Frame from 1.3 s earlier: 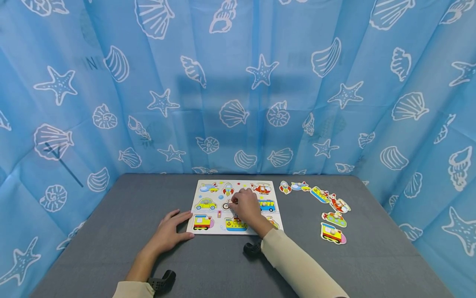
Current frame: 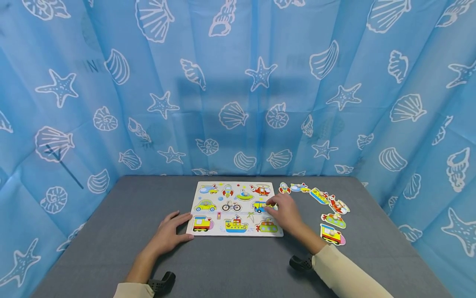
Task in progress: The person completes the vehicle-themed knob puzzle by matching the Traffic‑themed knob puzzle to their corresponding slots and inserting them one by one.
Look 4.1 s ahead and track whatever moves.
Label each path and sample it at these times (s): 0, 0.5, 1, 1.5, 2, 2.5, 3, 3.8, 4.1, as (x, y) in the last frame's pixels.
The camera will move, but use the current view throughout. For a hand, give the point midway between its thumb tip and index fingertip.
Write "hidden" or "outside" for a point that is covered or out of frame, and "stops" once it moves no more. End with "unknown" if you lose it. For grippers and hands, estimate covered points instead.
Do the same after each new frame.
red and yellow train puzzle piece: (332, 235) (332, 235) (332, 235) (332, 235) (332, 234) (329, 233) (311, 227) (275, 225) (263, 226)
right hand: (270, 207) (291, 212) (312, 220) (328, 228) (335, 234) (333, 232) (316, 227) (279, 224) (268, 225)

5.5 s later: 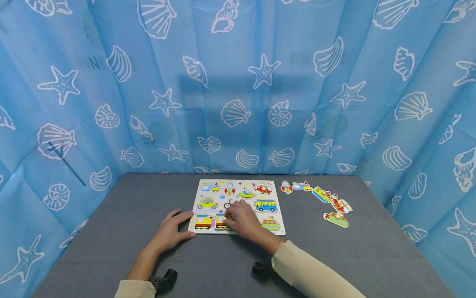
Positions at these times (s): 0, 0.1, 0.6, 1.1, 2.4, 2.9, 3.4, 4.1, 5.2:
red and yellow train puzzle piece: (225, 222) (222, 222) (212, 221) (205, 222) stops
right hand: (228, 220) (226, 220) (215, 220) (209, 219) (207, 219) (208, 221) (208, 220) (234, 213) (292, 211)

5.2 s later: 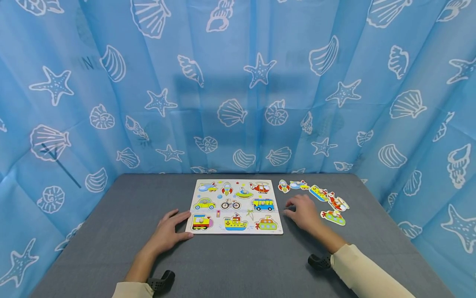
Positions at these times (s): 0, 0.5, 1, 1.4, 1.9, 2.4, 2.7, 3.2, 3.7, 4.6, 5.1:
green submarine puzzle piece: (334, 217) (334, 217) (334, 217) (334, 217) (333, 217) (333, 217) (330, 216) (319, 216) (306, 217) (285, 221) (273, 222)
right hand: (290, 210) (308, 213) (321, 215) (330, 217) (337, 216) (339, 216) (336, 216) (325, 216) (312, 216) (289, 219) (277, 221)

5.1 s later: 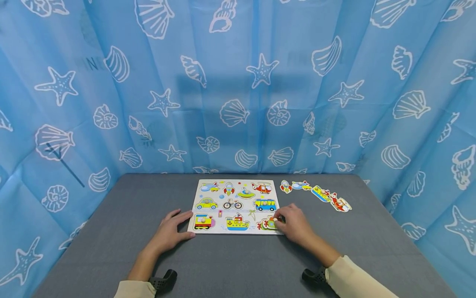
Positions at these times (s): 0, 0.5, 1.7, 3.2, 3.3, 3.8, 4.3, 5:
right hand: (279, 221) (275, 222) (275, 218) (323, 197) (326, 197) (337, 200) (344, 203) (344, 203)

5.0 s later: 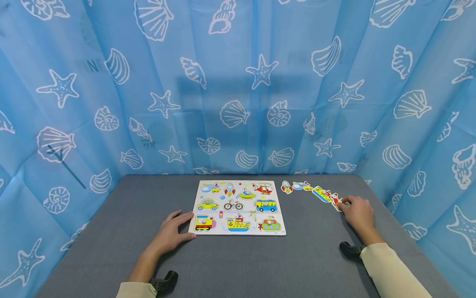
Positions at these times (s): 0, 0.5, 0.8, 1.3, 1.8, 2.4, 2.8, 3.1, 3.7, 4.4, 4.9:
red helicopter puzzle piece: (341, 203) (340, 203) (340, 201) (332, 194) (316, 188) (295, 187) (283, 187) (274, 187) (262, 188) stops
right hand: (345, 204) (346, 203) (346, 201) (340, 194) (325, 188) (303, 187) (289, 188) (281, 187) (268, 188) stops

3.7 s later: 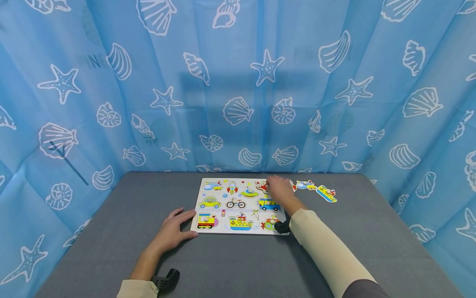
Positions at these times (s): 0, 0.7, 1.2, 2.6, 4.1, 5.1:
right hand: (271, 187) (269, 187) (269, 187) (278, 182) (295, 185) (292, 190)

